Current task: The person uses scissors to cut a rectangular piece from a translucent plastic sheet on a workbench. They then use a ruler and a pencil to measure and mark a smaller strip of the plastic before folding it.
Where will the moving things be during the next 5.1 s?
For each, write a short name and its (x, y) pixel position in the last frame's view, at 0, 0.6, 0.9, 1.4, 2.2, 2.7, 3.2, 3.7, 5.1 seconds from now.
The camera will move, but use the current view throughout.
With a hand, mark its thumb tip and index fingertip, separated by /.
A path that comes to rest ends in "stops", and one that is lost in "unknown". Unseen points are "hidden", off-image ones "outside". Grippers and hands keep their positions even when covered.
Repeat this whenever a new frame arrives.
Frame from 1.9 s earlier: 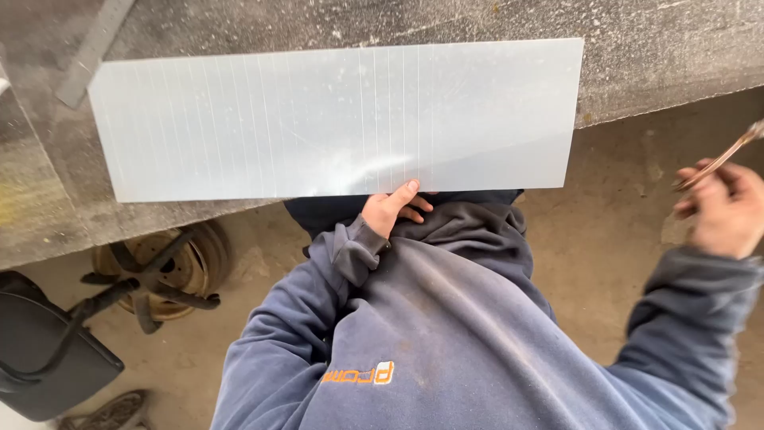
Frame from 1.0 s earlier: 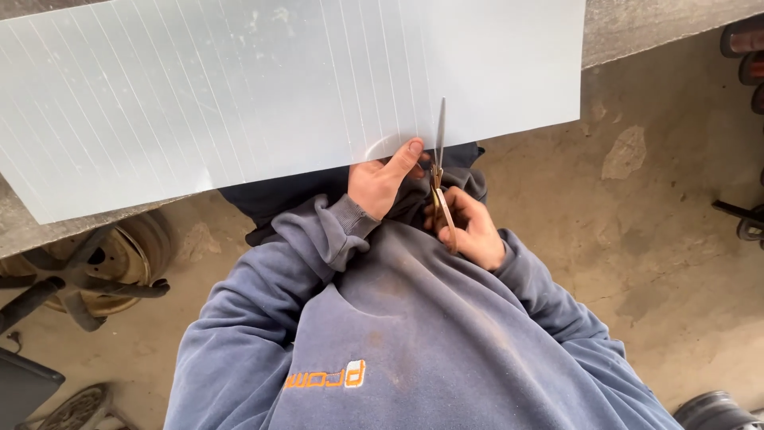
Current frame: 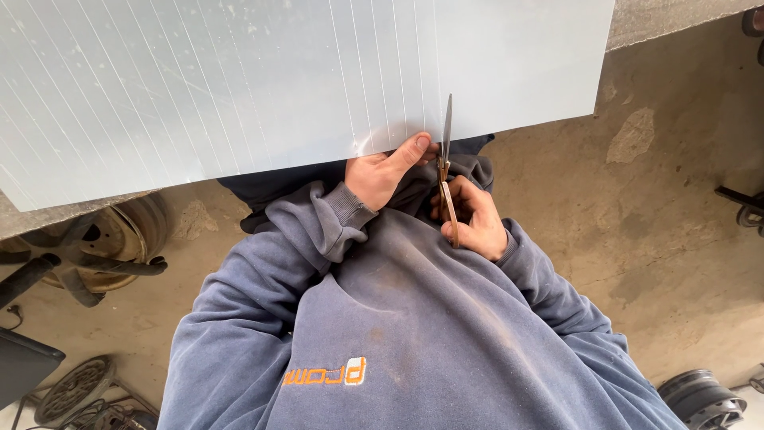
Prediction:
metal scissors with copper handles: (444, 170) (447, 169) (447, 168) (446, 167) (444, 164) (448, 149) (454, 143) (457, 138) (477, 124)
long scored translucent plastic sheet: (275, 78) (280, 75) (286, 72) (286, 75) (273, 79) (270, 74) (268, 83) (260, 88) (268, 113)
left hand: (420, 142)/(431, 138) (423, 139)/(434, 138) (426, 140)/(435, 136) (425, 137)/(434, 132) (415, 128)/(432, 140) (419, 140)/(434, 145) (426, 153)/(438, 156) (429, 158)/(442, 160) (450, 182)/(462, 193)
right hand: (444, 230)/(440, 203) (444, 225)/(441, 204) (447, 225)/(443, 206) (447, 224)/(444, 209) (445, 220)/(445, 210) (447, 208)/(447, 198) (449, 201)/(450, 192) (455, 196)/(455, 190) (483, 182)/(480, 180)

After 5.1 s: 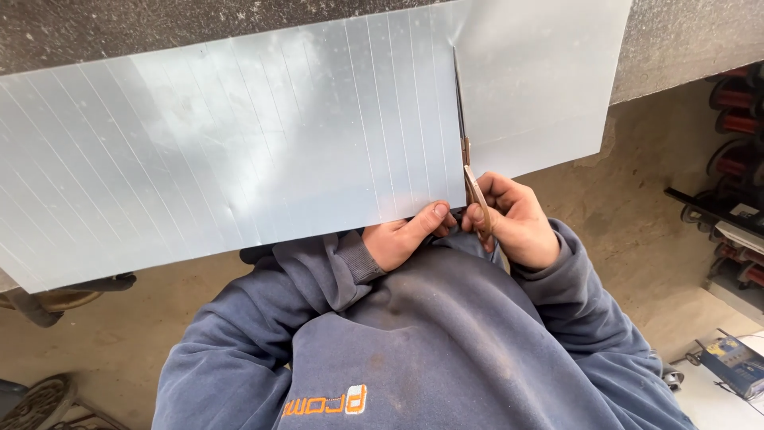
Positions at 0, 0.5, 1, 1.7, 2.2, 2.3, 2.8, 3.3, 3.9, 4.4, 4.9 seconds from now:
metal scissors with copper handles: (466, 148) (472, 143) (467, 141) (464, 133) (463, 130) (466, 129) (463, 120) outside outside hidden hidden
long scored translucent plastic sheet: (251, 137) (255, 144) (250, 147) (245, 147) (241, 157) (240, 160) (240, 160) (221, 164) (284, 92) (360, 60) (366, 82)
small rectangular translucent plastic piece: hidden hidden hidden hidden (536, 81) (536, 81) (536, 81) (569, 17) outside outside outside
left hand: (441, 206)/(452, 216) (446, 212)/(456, 218) (445, 215)/(455, 219) (442, 214)/(453, 221) (445, 217)/(456, 223) (446, 221)/(457, 230) (447, 220)/(459, 226) (459, 314)/(474, 280) (356, 136)/(321, 53) (295, 109)/(225, 2) outside
right hand: (473, 206)/(469, 202) (485, 202)/(476, 205) (472, 199)/(471, 201) (470, 193)/(469, 194) (467, 188)/(469, 190) (471, 186)/(473, 187) (467, 181)/(471, 182) (526, 18)/(517, 13) outside unknown

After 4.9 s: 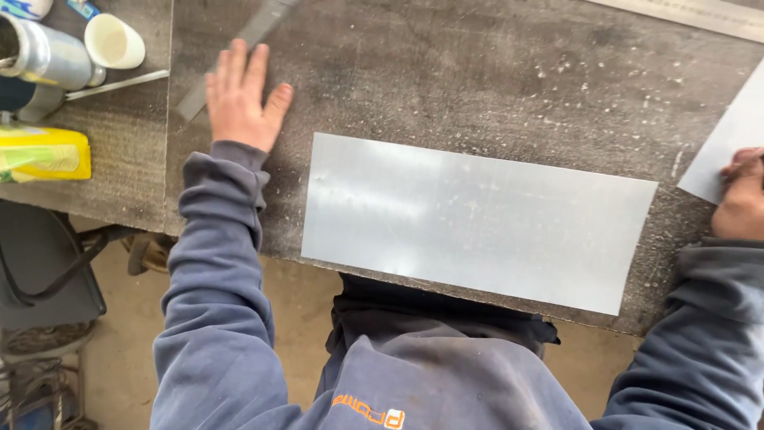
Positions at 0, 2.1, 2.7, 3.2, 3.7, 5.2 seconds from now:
metal scissors with copper handles: hidden hidden outside (561, 392) (568, 371) (567, 362)
long scored translucent plastic sheet: (475, 221) (475, 221) (437, 221) (423, 243) stops
short steel ruler: (241, 50) (429, 71) hidden hidden hidden hidden
left hand: (290, 90)/(258, 46) (524, 209)/(556, 177) (584, 243)/(640, 178) (608, 231)/(609, 201) (586, 231)/(592, 199) (578, 230)/(586, 200)

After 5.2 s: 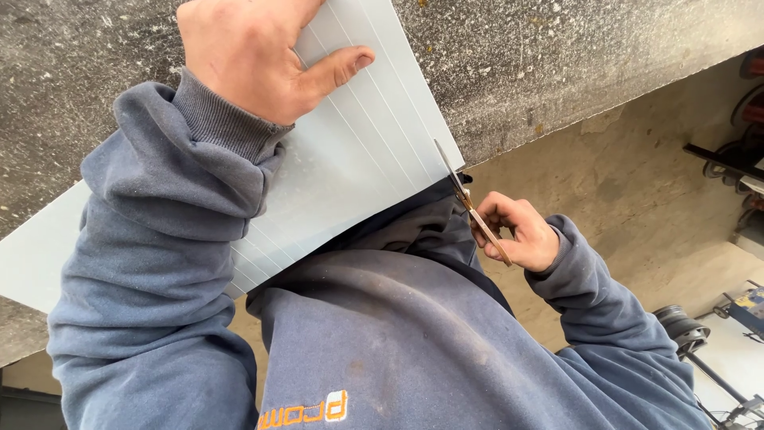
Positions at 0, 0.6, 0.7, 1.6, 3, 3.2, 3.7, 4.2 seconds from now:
metal scissors with copper handles: (464, 196) (463, 192) (462, 192) (463, 190) (463, 178) (463, 178) (462, 168) (461, 166)
long scored translucent plastic sheet: (251, 167) (249, 167) (247, 167) (241, 170) (232, 203) (232, 201) (231, 210) (229, 213)
left hand: (351, 60)/outside (350, 59)/(323, 0) (349, 60)/(323, 0) (351, 61)/outside (388, 84)/(350, 25) (387, 84)/(350, 22) (396, 96)/(366, 34) (395, 97)/(367, 32)
right hand: (484, 249)/(480, 228) (482, 246)/(483, 230) (482, 246)/(483, 230) (482, 246)/(485, 231) (476, 232)/(477, 217) (476, 232)/(478, 216) (473, 224)/(474, 207) (471, 222)/(473, 206)

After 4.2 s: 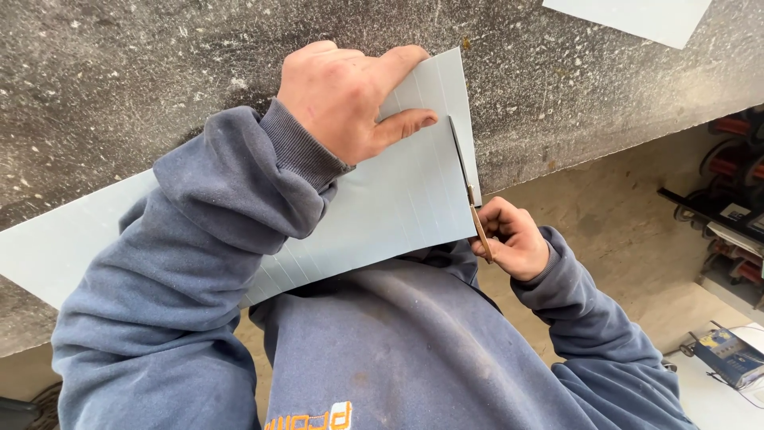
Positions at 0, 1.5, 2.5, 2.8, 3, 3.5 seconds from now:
metal scissors with copper handles: (469, 191) (467, 174) (464, 163) (462, 163) (461, 165) (516, 148)
long scored translucent plastic sheet: (269, 205) (248, 217) (240, 222) (241, 220) (244, 219) (249, 215)
right hand: (476, 244)/(478, 229) (468, 230)/(474, 215) (465, 223)/(471, 209) (464, 223)/(470, 208) (463, 225)/(469, 209) (499, 206)/(508, 190)

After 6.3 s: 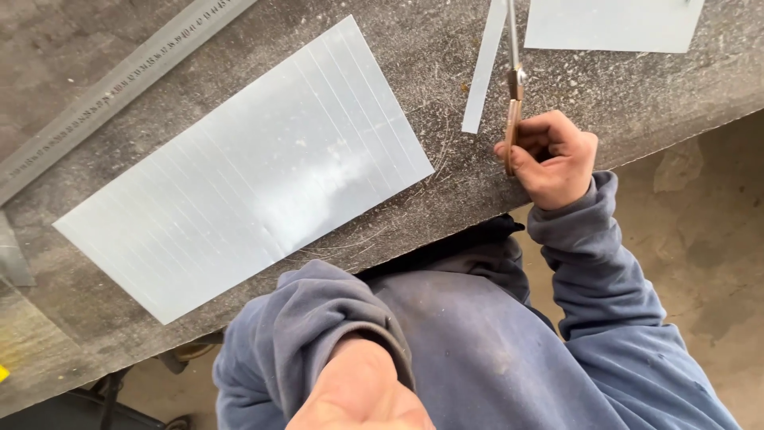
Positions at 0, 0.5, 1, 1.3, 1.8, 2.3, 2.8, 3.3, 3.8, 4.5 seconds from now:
metal scissors with copper handles: (516, 81) (531, 76) (528, 72) (559, 65) (599, 48) (604, 35) (627, 29) stops
long scored translucent plastic sheet: (251, 173) (251, 173) (251, 173) (251, 173) (229, 196) (176, 97) (97, 40) (196, 78) stops
narrow translucent plastic strip: (485, 62) (485, 62) (485, 62) (485, 62) (485, 62) (485, 62) (485, 62) (328, 180) (328, 196) (328, 196)
short steel ruler: (10, 245) (10, 245) (10, 245) (10, 245) (10, 245) (10, 245) (27, 298) (35, 325) (40, 340) (133, 402)
right hand: (504, 145)/(516, 136) (512, 138)/(526, 133) (513, 135)/(523, 128) (537, 132)/(544, 126) (575, 118)/(594, 114) (572, 95)/(595, 93) (517, 96)/(540, 57) (349, 258)/(331, 211) (363, 252)/(344, 234) (367, 305)/(340, 239)

